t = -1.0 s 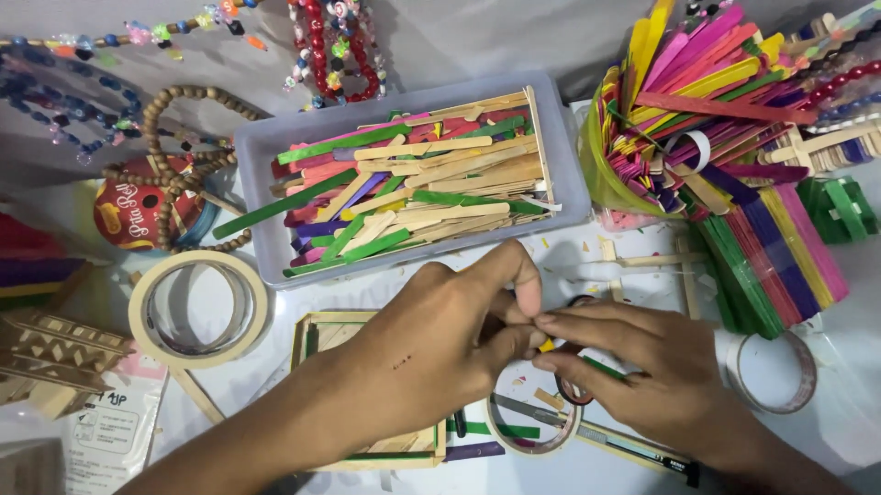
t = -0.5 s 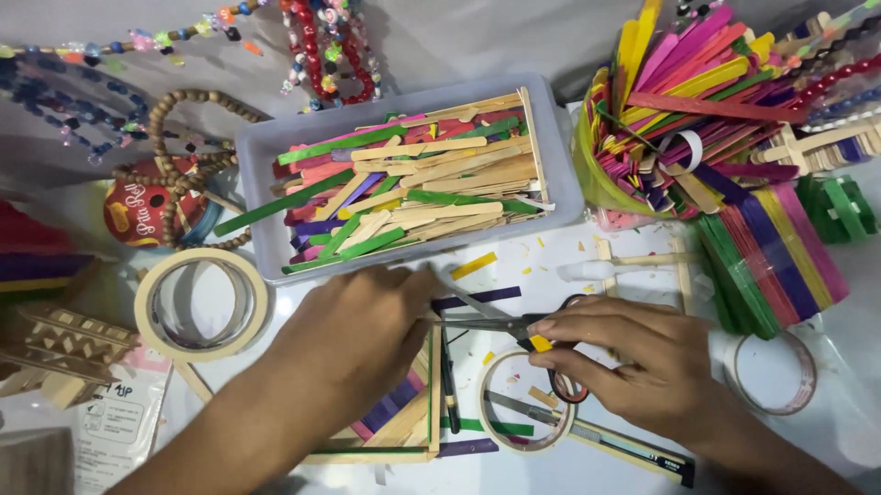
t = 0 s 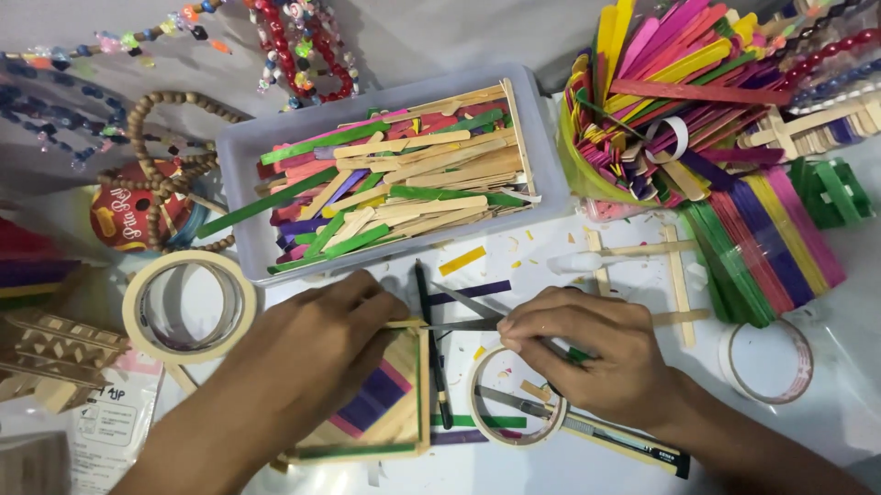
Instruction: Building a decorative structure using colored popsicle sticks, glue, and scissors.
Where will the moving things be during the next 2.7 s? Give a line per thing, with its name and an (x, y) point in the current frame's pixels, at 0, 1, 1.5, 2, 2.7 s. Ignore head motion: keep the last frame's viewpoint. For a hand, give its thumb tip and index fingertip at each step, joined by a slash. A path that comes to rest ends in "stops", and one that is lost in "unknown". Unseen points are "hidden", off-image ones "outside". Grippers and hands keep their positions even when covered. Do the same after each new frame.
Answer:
multicolored popsicle stick tray: (362, 392) (466, 427) (487, 430) (497, 426) (513, 426)
small yellow stick piece: (530, 331) (539, 322) (539, 312) stops
left hand: (384, 333)/(397, 319) (475, 364)/(519, 324) (497, 351)/(527, 309) (507, 347)/(528, 310) (514, 348)/(528, 312)
right hand: (506, 338)/(508, 335) (548, 332)/(560, 311) (554, 313)/(563, 297) (553, 310)/(565, 299) (552, 317)/(549, 299)

